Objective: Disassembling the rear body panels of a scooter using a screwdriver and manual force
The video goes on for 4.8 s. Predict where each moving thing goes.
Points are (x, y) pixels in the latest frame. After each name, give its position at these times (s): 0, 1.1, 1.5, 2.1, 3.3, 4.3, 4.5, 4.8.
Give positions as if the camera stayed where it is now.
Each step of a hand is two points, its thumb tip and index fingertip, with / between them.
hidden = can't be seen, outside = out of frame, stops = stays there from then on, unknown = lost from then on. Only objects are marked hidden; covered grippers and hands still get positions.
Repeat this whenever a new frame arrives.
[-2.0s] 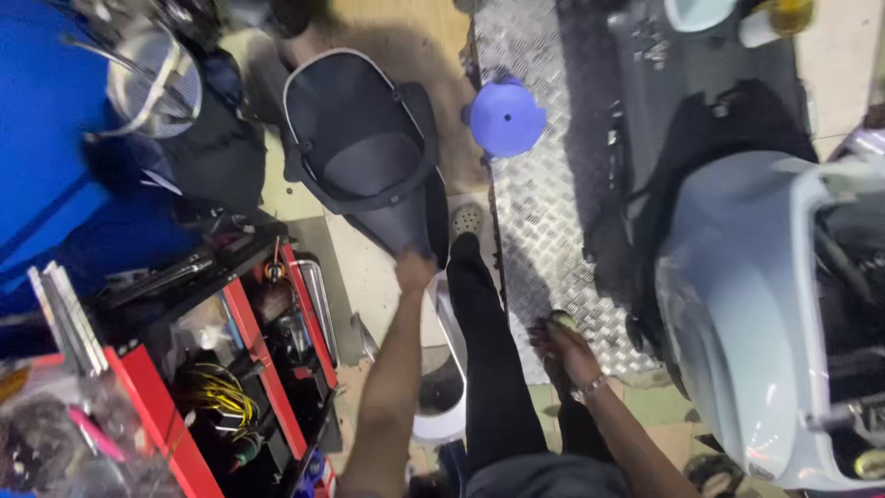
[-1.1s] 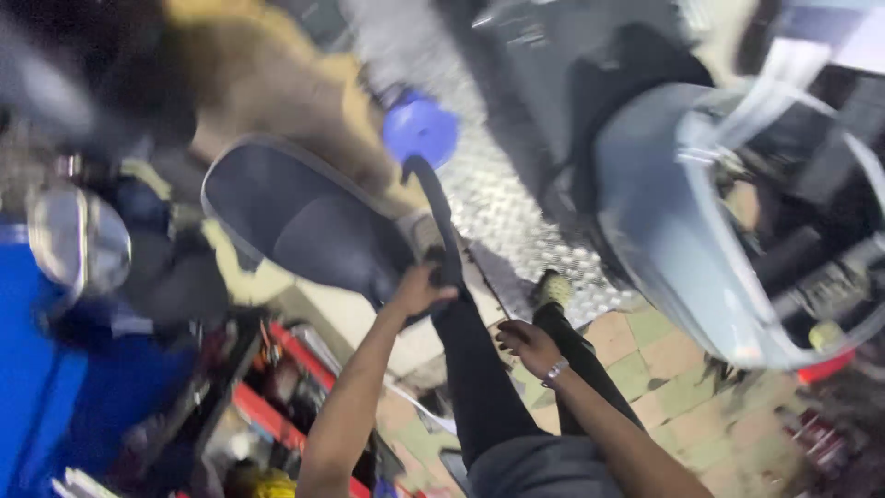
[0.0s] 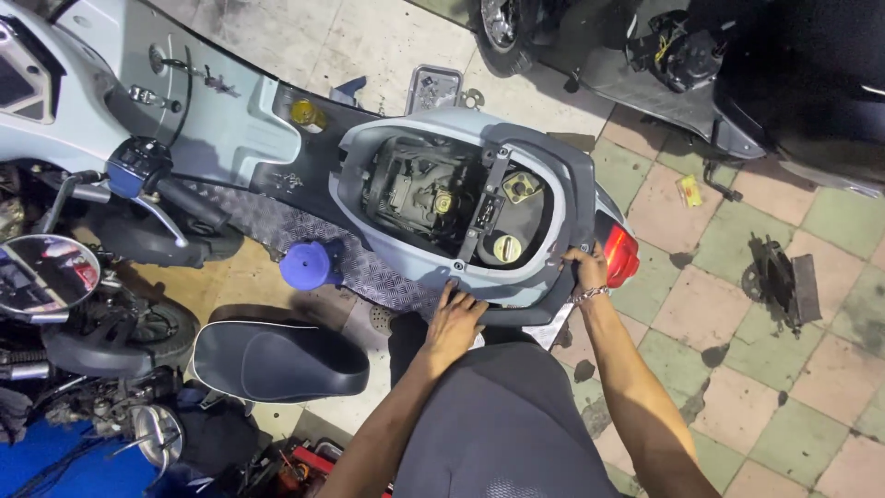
dark U-shaped grab rail: (582, 228) (596, 217) (575, 262) stops
left hand: (483, 327)/(487, 305) (446, 273)/(438, 264) (314, 234)/(313, 234) (282, 176)/(276, 179) (278, 171)/(278, 178) (285, 137)/(294, 138) (319, 117)/(294, 124) (321, 130)/(289, 122)
right hand: (562, 256)/(577, 240) (481, 263)/(486, 248) (341, 247)/(342, 241) (325, 248)/(325, 248) (336, 246)/(338, 246) (332, 226)/(327, 233) (342, 236)/(340, 244) (344, 245)/(347, 254)

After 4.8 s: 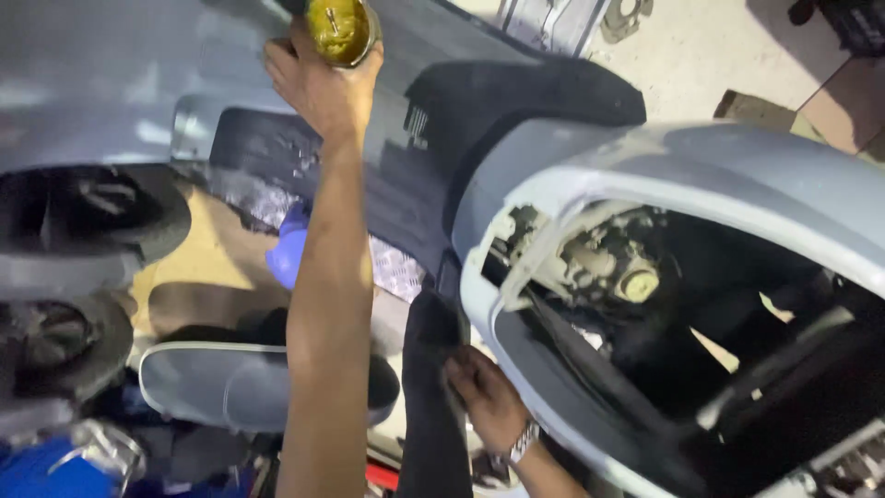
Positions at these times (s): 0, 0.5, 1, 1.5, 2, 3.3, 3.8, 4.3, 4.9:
jar of yellow grease: (342, 30) outside outside outside hidden hidden hidden hidden hidden
silver U-shaped body panel: hidden hidden outside outside outside outside (824, 467) (826, 434) outside
left hand: (377, 48)/(303, 22) outside outside outside (435, 495)/outside outside (748, 478)/(772, 474) (761, 455)/(779, 460) outside
right hand: (452, 364)/(451, 370) (550, 497)/(548, 492) outside outside (493, 457)/(502, 451) outside outside outside outside

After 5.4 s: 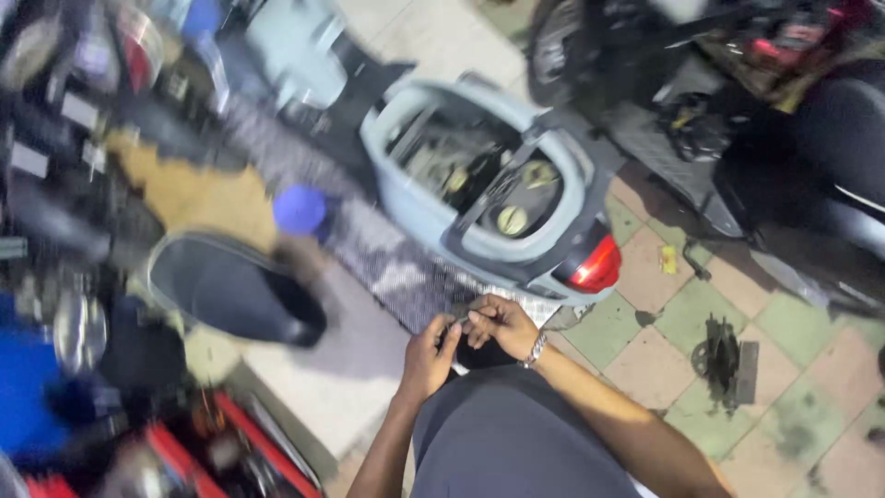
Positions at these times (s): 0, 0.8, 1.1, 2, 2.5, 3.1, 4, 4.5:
dark U-shaped grab rail: (570, 249) (570, 249) (570, 249) (583, 224) (583, 234) (583, 228) (585, 226) (581, 235)
left hand: (461, 323)/(457, 319) (447, 190)/(447, 196) (453, 173)/(455, 182) (453, 232)/(441, 233) (465, 239)/(448, 245) (463, 244)/(454, 247) (456, 247)/(445, 246) (455, 253)/(447, 254)
right hand: (470, 316)/(468, 315) (499, 219)/(499, 240) (526, 218)/(533, 225) (543, 225)/(550, 231) (533, 267)/(540, 271) (539, 265)/(547, 269) (622, 176)/(626, 180) (608, 190)/(611, 192)

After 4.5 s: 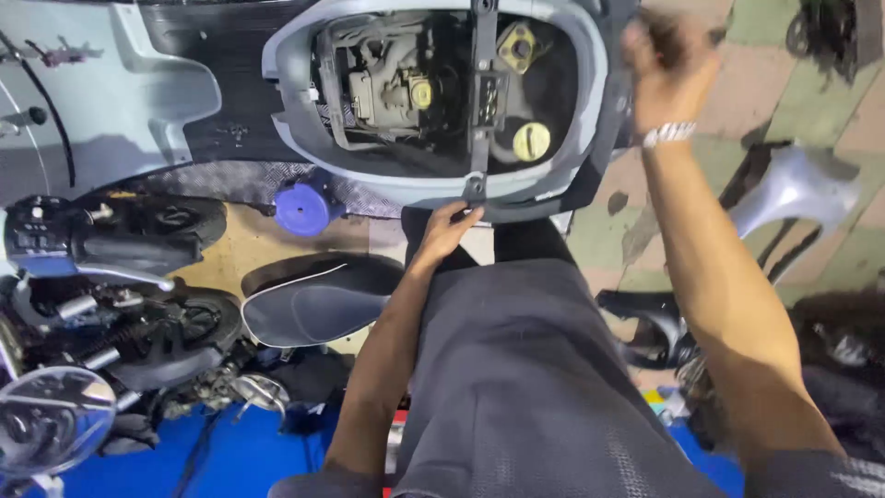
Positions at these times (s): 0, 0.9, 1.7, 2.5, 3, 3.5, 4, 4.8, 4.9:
dark U-shaped grab rail: (615, 100) (606, 113) (607, 110) (607, 109) (607, 106) (608, 107) (635, 112) (617, 85) (611, 92)
left hand: (480, 212)/(468, 204) (479, 212)/(471, 211) (476, 212)/(476, 204) (470, 213)/(469, 209) (467, 213)/(464, 207) (429, 225)/(437, 221) (477, 229)/(488, 187) (458, 44)/(446, 50) (470, 16)/(448, 18)
right hand: (630, 29)/(638, 30) (485, 199)/(497, 195) (473, 194)/(488, 189) (480, 193)/(486, 185) (477, 191)/(482, 184) (477, 191)/(480, 188) (478, 198)/(467, 196) outside outside

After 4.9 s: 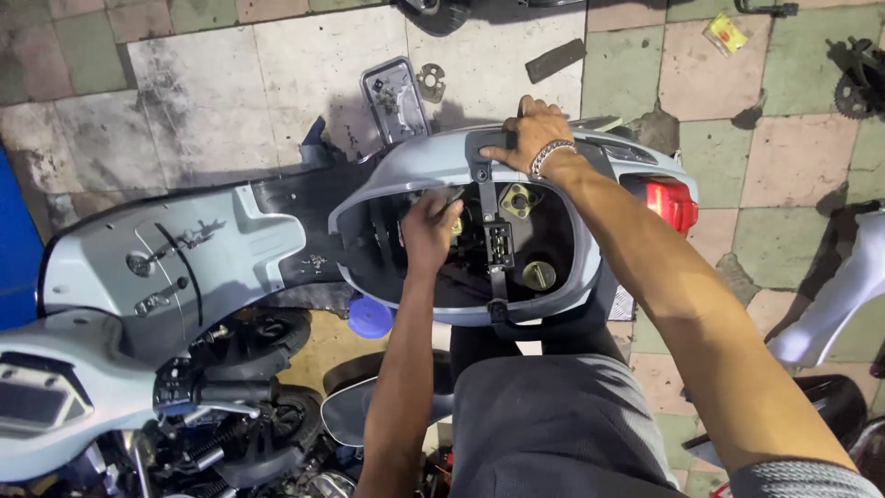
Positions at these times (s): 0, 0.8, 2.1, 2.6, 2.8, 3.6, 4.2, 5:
left hand: (462, 199)/(448, 197) (487, 182)/(481, 179) (494, 188)/(479, 172) (487, 178)/(475, 173) (489, 174)/(491, 163) (623, 298)/(588, 285) (621, 296)/(595, 278) (621, 296)/(597, 281)
right hand: (488, 162)/(511, 141) (485, 164)/(508, 144) (483, 165)/(506, 144) (488, 164)/(507, 143) (491, 161)/(505, 141) (646, 240)/(647, 235) (629, 239)/(635, 232) (630, 229)/(639, 240)

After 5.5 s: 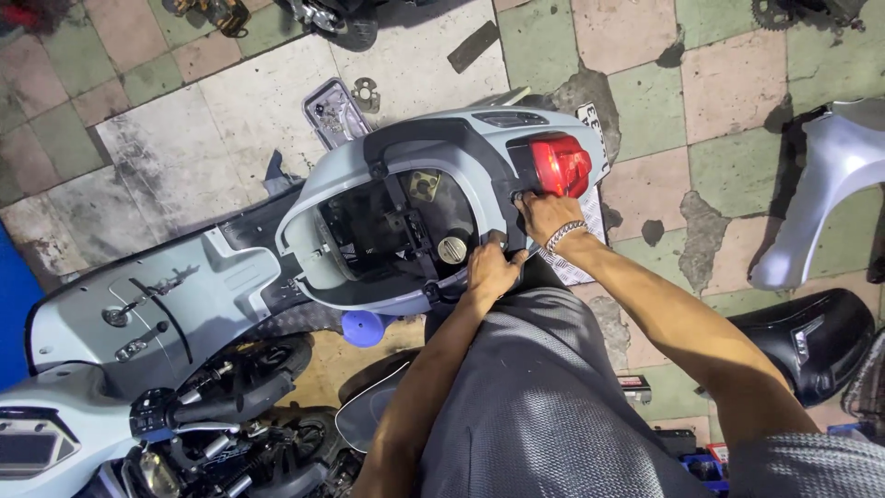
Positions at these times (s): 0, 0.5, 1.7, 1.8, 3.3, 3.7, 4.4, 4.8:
left hand: (522, 251)/(504, 241) (522, 250)/(505, 241) (531, 261)/(510, 248) (530, 262)/(509, 248) (530, 263)/(509, 247) (527, 247)/(505, 237) (498, 190)/(482, 178) (487, 192)/(485, 194)
right hand: (519, 205)/(531, 211) (512, 193)/(529, 199) (516, 199)/(527, 193) (518, 200)/(528, 191) (525, 206)/(520, 187) (546, 188)/(550, 203) (554, 206)/(546, 209) (545, 209)/(548, 205)

